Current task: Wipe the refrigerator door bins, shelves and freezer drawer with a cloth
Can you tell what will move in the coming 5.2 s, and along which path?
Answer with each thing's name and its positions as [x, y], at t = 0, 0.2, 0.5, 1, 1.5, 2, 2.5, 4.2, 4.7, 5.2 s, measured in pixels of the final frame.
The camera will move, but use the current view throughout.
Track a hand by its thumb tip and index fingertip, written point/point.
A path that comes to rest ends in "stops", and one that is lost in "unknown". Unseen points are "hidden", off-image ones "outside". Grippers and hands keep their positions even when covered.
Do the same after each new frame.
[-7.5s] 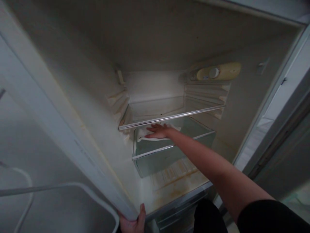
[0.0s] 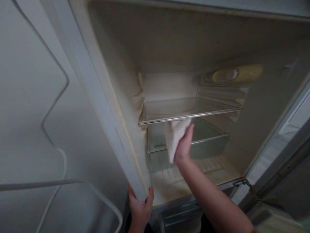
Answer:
white cleaning cloth: [175, 135] [143, 146] [148, 146] [153, 170] [206, 170] [164, 179] [204, 169] hidden [164, 168] [167, 183]
right hand: [191, 123]/[173, 115] [143, 139]/[140, 129] [146, 156]/[141, 140] [151, 188]/[147, 173] [204, 176]/[208, 169] [158, 191]/[167, 170] [204, 176]/[214, 166] unknown

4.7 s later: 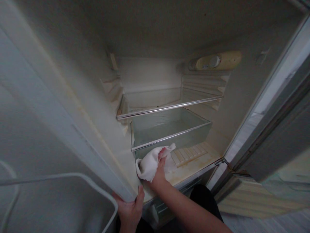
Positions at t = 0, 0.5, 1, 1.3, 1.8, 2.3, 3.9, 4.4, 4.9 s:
white cleaning cloth: [153, 163] [157, 177] [196, 153] [197, 152] [197, 153] [197, 152] [184, 155] stops
left hand: [142, 186]/[127, 180] [142, 185]/[131, 180] [142, 188]/[129, 184] [142, 188]/[128, 187] [141, 188]/[128, 185] [143, 187]/[124, 180] unknown
right hand: [141, 169]/[150, 151] [154, 195]/[147, 175] [196, 157]/[195, 148] [196, 156]/[198, 147] [197, 156]/[198, 147] [197, 156]/[198, 146] [189, 145]/[186, 144] [184, 147]/[180, 149] [179, 150]/[175, 152]

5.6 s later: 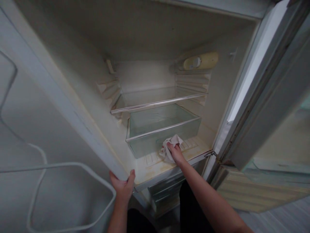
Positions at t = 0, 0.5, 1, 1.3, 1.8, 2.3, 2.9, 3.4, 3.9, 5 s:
white cleaning cloth: [170, 148] [172, 147] [175, 151] [184, 168] [206, 205] outside [185, 210] [186, 209] [157, 200] [174, 173]
clear green-tinted plastic drawer: [163, 131] [162, 130] [163, 134] [167, 148] [175, 170] [176, 183] stops
left hand: [132, 169]/[117, 164] [132, 170]/[119, 168] [133, 170]/[117, 166] [140, 190]/[119, 184] [138, 214]/[128, 223] [145, 224]/[141, 226] [167, 215]/[169, 196] [170, 201]/[173, 194] [145, 165]/[143, 172] [149, 184]/[149, 181]
right hand: [167, 143]/[166, 144] [173, 139]/[170, 140] [177, 143]/[173, 144] [185, 159]/[181, 158] [208, 197]/[197, 196] outside [170, 210]/[173, 220] [180, 192]/[171, 189] [188, 182]/[188, 169] [198, 133]/[200, 139]

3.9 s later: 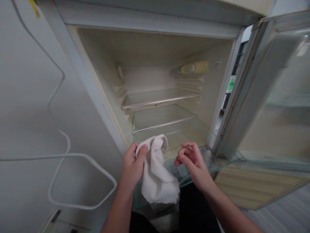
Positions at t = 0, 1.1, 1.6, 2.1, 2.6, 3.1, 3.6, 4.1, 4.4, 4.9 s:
white cleaning cloth: [157, 172] [169, 151] [169, 156] [173, 166] [165, 168] [153, 159] [191, 144] [188, 145] [187, 145] [171, 155]
left hand: [148, 146]/[146, 153] [151, 157]/[151, 154] [155, 156]/[153, 140] [151, 160]/[150, 146] [133, 149]/[106, 137] [132, 146]/[120, 140] stops
right hand: [179, 156]/[181, 150] [189, 122]/[191, 128] [187, 130]/[188, 135] [183, 146]/[184, 140] [167, 171]/[162, 160] [148, 167]/[140, 150] [193, 153]/[184, 133] [190, 154]/[184, 132] [189, 155]/[182, 133] [175, 168]/[161, 141]

